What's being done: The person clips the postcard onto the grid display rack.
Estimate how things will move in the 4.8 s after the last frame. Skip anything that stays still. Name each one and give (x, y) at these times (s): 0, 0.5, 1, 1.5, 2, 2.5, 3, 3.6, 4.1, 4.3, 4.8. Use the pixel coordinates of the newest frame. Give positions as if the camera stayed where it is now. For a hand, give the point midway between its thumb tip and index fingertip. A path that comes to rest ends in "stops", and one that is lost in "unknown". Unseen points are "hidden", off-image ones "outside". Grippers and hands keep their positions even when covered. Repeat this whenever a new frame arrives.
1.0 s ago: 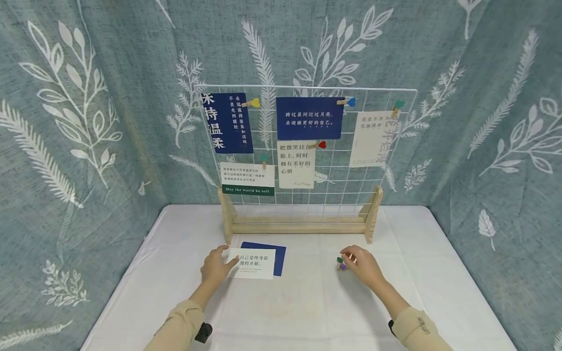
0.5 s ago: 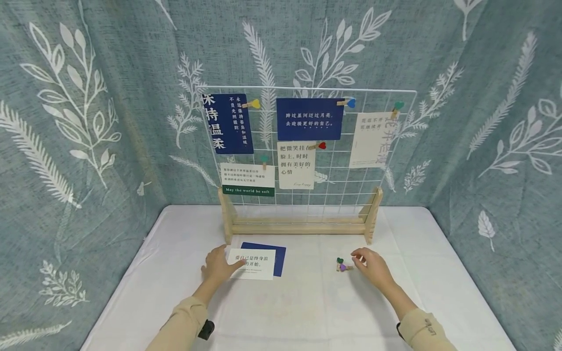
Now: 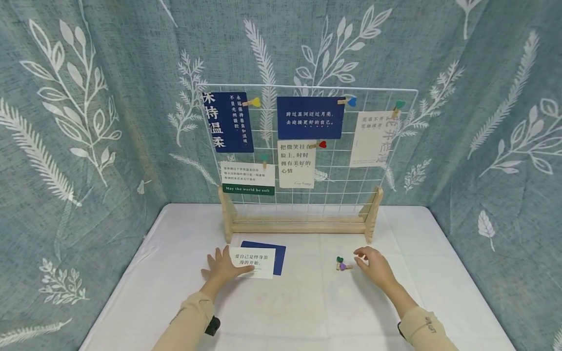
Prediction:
white postcard with black text: (251, 263) (252, 263) (251, 262) (249, 264) (248, 265) (246, 269) (249, 274) (256, 272) (263, 265) (262, 263) (262, 259)
left hand: (230, 254) (229, 257) (227, 261) (228, 262) (227, 262) (222, 265) (223, 267) (227, 264) (235, 257) stops
right hand: (342, 254) (342, 255) (343, 256) (341, 258) (338, 259) (337, 258) (340, 260) (338, 261) (336, 263) (335, 264) (333, 268)

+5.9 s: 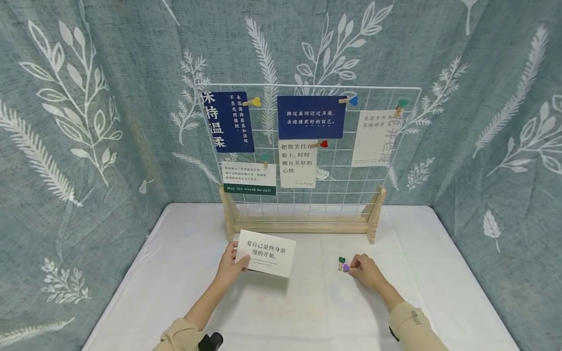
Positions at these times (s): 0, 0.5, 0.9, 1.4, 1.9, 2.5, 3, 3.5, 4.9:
white postcard with black text: (266, 253) (267, 251) (269, 250) (272, 248) (272, 243) (275, 239) (279, 238) (284, 237) (286, 231)
wooden clip with purple heart: (348, 268) (352, 268) (350, 265) (357, 258) (362, 253) (357, 257) (353, 257) (351, 258) (336, 252)
left hand: (237, 249) (238, 247) (241, 246) (244, 244) (244, 241) (246, 236) (250, 235) (256, 233) (259, 230)
right hand: (338, 267) (343, 267) (342, 265) (345, 255) (349, 253) (344, 255) (339, 254) (337, 255) (323, 247)

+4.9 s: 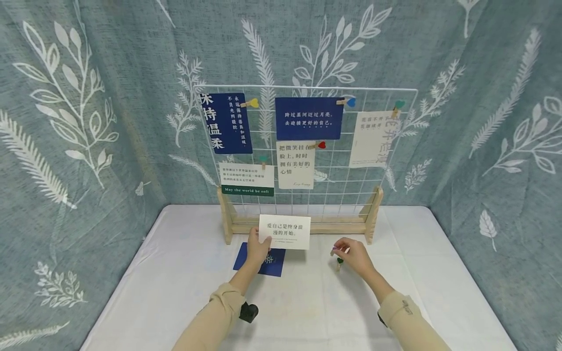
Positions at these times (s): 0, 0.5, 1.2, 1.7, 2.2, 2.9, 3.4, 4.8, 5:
white postcard with black text: (284, 232) (286, 228) (282, 218) (288, 213) (291, 211) (292, 208) (294, 208) stops
wooden clip with purple heart: (334, 253) (329, 237) (327, 220) (323, 210) (323, 196) (318, 190) (313, 193) stops
left hand: (257, 231) (258, 228) (256, 218) (261, 211) (265, 209) stops
right hand: (321, 247) (316, 234) (315, 216) (311, 208) (311, 194) (306, 188) stops

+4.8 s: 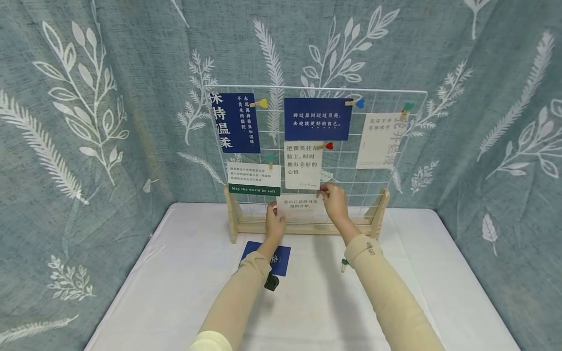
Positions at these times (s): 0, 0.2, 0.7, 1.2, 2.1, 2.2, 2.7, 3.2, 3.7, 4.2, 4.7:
left hand: (270, 206) (271, 207) (270, 209) (269, 209) (265, 213) (266, 213) (268, 219) (267, 224) (269, 232) (265, 246) (259, 250)
right hand: (309, 190) (312, 191) (314, 192) (314, 195) (313, 199) (314, 200) (316, 210) (318, 220) (319, 225) (321, 229) (324, 234)

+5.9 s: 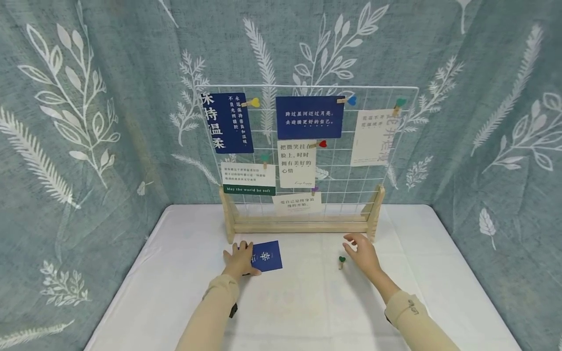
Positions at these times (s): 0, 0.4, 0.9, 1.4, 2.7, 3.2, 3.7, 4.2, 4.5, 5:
dark blue postcard with two large characters: (261, 256) (259, 256) (254, 262) (257, 265) (270, 253) (273, 251) (276, 250) (278, 248) stops
left hand: (246, 255) (242, 258) (237, 254) (240, 257) (247, 253) (251, 253) (254, 252) (256, 252) stops
right hand: (331, 239) (335, 239) (339, 240) (339, 242) (335, 251) (332, 252) (332, 256) stops

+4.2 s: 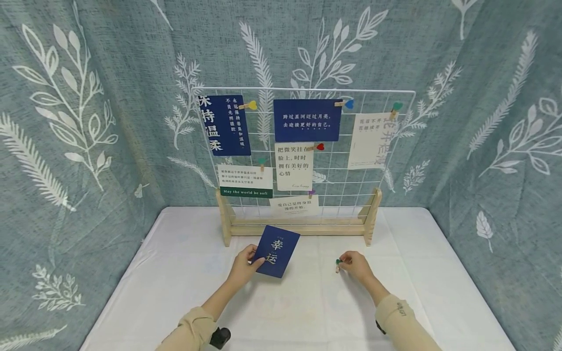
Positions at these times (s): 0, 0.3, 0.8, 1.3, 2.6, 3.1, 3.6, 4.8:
dark blue postcard with two large characters: (275, 252) (276, 251) (278, 250) (280, 250) (292, 252) (298, 251) (300, 250) (311, 238)
wooden clip with green heart: (338, 263) (338, 264) (339, 264) (340, 265) (343, 261) (346, 262) (347, 261) (356, 255)
left hand: (253, 255) (254, 254) (256, 254) (258, 253) (270, 258) (276, 257) (276, 256) (288, 244)
right hand: (328, 259) (327, 261) (328, 262) (327, 263) (329, 260) (330, 258) (333, 258) (343, 249)

